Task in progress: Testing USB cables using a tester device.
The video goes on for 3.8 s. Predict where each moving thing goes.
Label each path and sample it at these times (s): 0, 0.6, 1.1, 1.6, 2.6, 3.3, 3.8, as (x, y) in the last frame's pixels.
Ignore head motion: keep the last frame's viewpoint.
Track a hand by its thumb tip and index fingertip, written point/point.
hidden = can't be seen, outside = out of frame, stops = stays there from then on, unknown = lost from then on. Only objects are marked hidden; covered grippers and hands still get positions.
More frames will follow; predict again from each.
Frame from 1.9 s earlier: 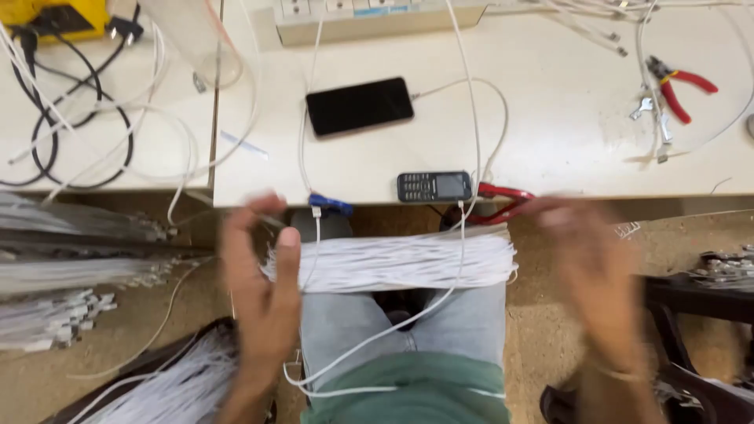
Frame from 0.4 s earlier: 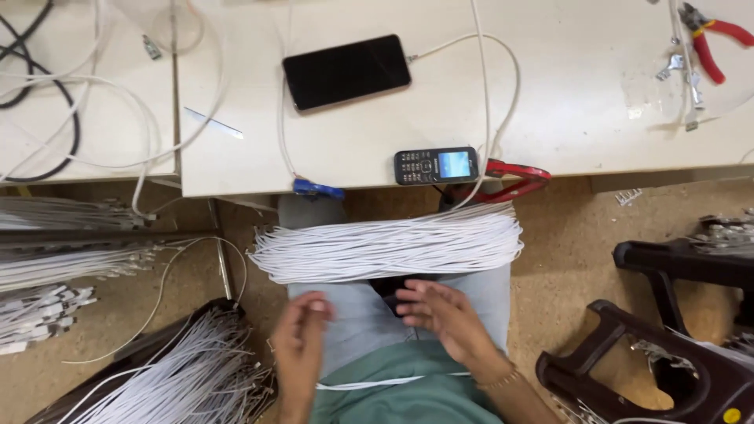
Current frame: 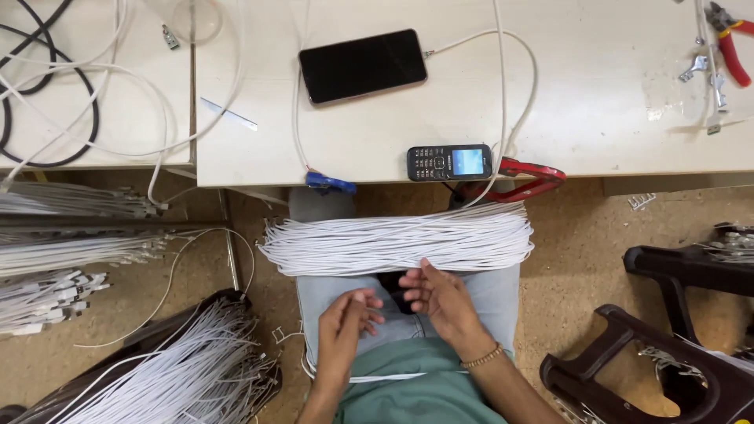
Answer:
white USB cable: hidden (376, 330) (389, 348) (387, 362) (397, 373) stops
left hand: (364, 296)/(376, 292) (324, 325)/(336, 323) unknown
right hand: (428, 262)/(412, 273) (460, 283)/(450, 272) (666, 288)/(659, 280) (482, 238)/(479, 213) (470, 189)/(460, 189) stops

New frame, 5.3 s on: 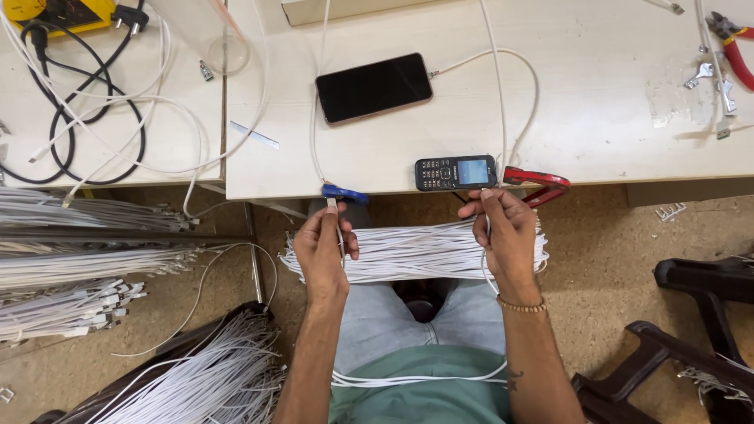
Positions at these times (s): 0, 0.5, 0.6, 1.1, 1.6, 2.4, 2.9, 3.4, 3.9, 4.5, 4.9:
white USB cable: (412, 379) (410, 379) (413, 380) (416, 391) (421, 388) (420, 359) stops
white USB cable: hidden hidden hidden hidden hidden hidden hidden (419, 314) (389, 350) (427, 353) (428, 351)
left hand: (331, 209)/(345, 206) (327, 202)/(339, 200) (327, 202)/(338, 201) (327, 203)/(341, 206) (332, 207)/(350, 221) (301, 315)/(281, 311) (403, 306)/(413, 303) (208, 308)/(210, 332) (129, 352)/(145, 355) (380, 254)/(395, 245) (353, 239)/(379, 231)
right hand: (489, 192)/(473, 197) (488, 191)/(473, 196) (488, 191)/(475, 196) (488, 193)/(474, 199) (490, 205)/(473, 209) (482, 292)/(468, 290) (446, 279)/(434, 285) (642, 286)/(644, 286) (679, 267)/(672, 264) (463, 235)/(456, 216) (478, 213)/(467, 206)

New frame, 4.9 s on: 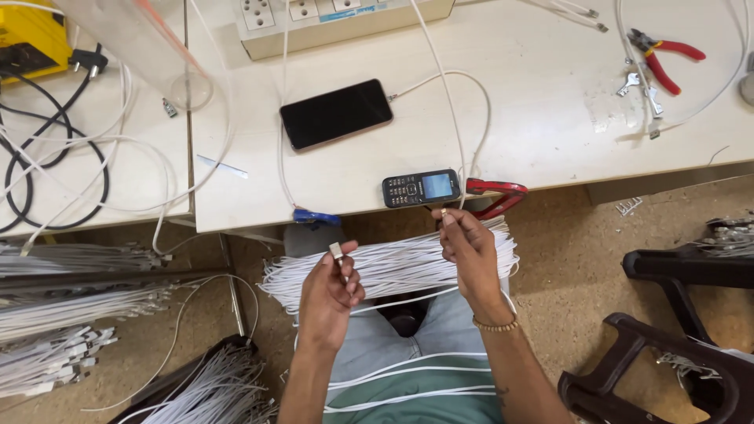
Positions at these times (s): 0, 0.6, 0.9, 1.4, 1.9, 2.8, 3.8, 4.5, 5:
left hand: (330, 256)/(354, 247) (317, 256)/(323, 252) (316, 257)/(320, 257) (313, 253)/(319, 254) (311, 245)/(319, 245) (309, 227)/(312, 229) (302, 227)/(305, 228) (298, 231)/(314, 235) (300, 237)/(313, 233)
right hand: (447, 221)/(437, 215) (452, 215)/(447, 209) (461, 212)/(452, 208) (454, 208)/(437, 209) (455, 207)/(439, 210) (456, 203)/(440, 209) (453, 204)/(439, 212) stops

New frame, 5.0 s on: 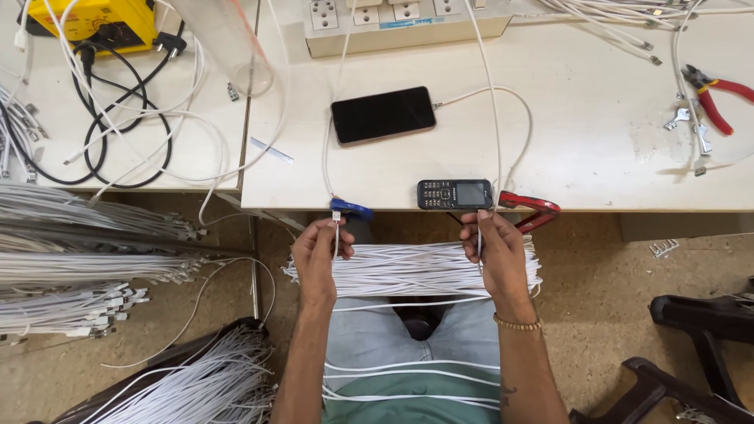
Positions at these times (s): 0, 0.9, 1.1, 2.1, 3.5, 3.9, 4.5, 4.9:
white USB cable: (412, 364) (412, 356) (411, 356) (409, 359) (428, 371) (481, 263) (603, 19) (603, 19)
left hand: (330, 224)/(342, 222) (334, 213)/(342, 222) (335, 210)/(340, 223) (333, 209)/(338, 225) (432, 306)/(427, 312) (379, 298)/(382, 280) (375, 314)/(385, 312) (372, 306)/(382, 311)
right hand: (484, 212)/(467, 221) (479, 217)/(465, 219) (479, 217)/(465, 219) (479, 218)/(465, 219) (454, 309)/(446, 299) outside (569, 211)/(590, 175) (444, 321)/(435, 324)

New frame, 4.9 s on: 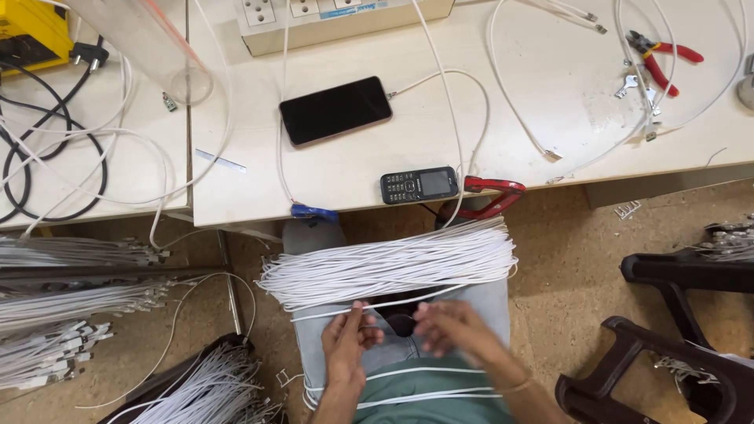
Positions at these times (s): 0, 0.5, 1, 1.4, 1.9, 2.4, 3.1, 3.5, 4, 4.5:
white USB cable: (386, 304) (387, 340) (374, 359) (387, 363) (395, 360) (395, 364) (386, 365) (386, 362) (387, 358) (387, 350)
left hand: (357, 306)/(368, 309) (168, 351)/(176, 371) outside/(16, 369) (331, 277)/(336, 262) (342, 274)/(356, 265) (322, 255)/(334, 248) (307, 231)/(318, 228) (305, 224)/(317, 223) (301, 219)/(310, 221) (300, 220)/(310, 222)
right hand: (430, 311)/(422, 315) (628, 288)/(610, 282) (631, 259)/(633, 253) (464, 217)/(456, 222) (470, 205)/(459, 205) (471, 203)/(460, 206) stops

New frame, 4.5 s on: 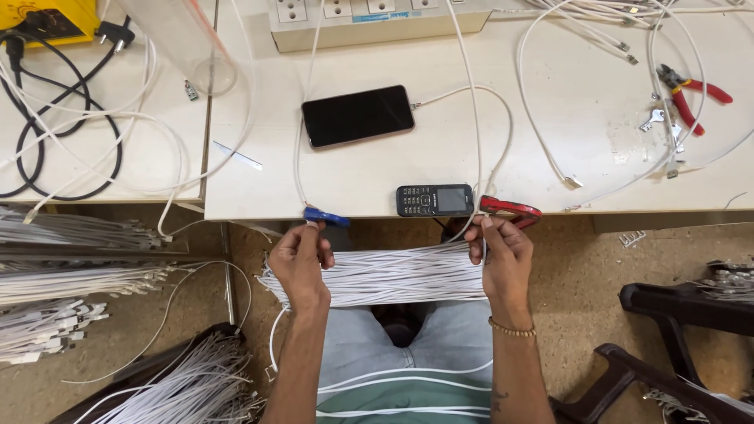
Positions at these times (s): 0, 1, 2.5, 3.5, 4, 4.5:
left hand: (313, 224)/(323, 227) (312, 224)/(321, 226) (311, 224)/(321, 227) (311, 226)/(326, 230) (302, 228)/(325, 233) (291, 232)/(320, 234)
right hand: (488, 220)/(476, 220) (492, 221)/(480, 223) (465, 217)/(453, 221) (467, 218)/(451, 224) (482, 219)/(454, 227) (478, 223)/(455, 227)

